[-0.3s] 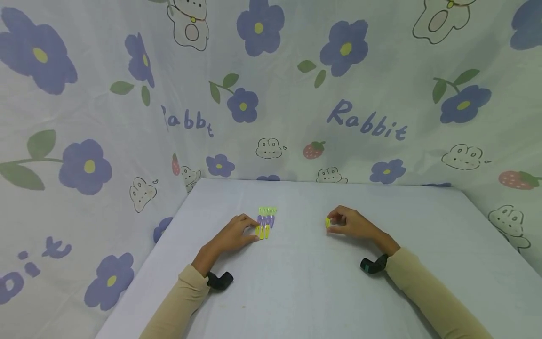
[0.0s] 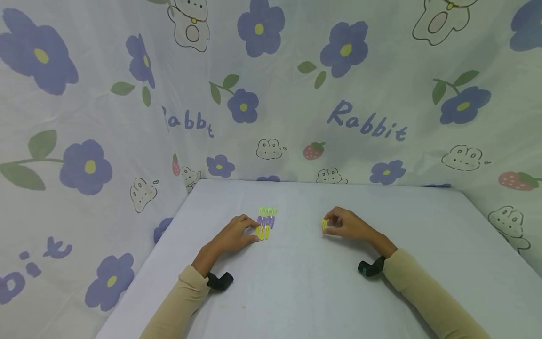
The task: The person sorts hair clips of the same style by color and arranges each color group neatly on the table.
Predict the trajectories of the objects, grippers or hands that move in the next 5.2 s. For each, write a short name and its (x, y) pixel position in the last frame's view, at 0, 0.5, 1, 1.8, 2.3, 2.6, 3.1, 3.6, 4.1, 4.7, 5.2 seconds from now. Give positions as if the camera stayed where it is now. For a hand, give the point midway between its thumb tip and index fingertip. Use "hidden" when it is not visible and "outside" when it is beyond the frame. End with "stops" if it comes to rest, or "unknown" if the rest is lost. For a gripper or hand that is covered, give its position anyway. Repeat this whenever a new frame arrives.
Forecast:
yellow hair clip: (324, 225) (314, 227) (302, 225) (282, 226) (275, 228) (272, 229) stops
right hand: (321, 228) (309, 230) (298, 229) (277, 230) (269, 230) (266, 232) (266, 233) (266, 234) (266, 235) (266, 235) (271, 232)

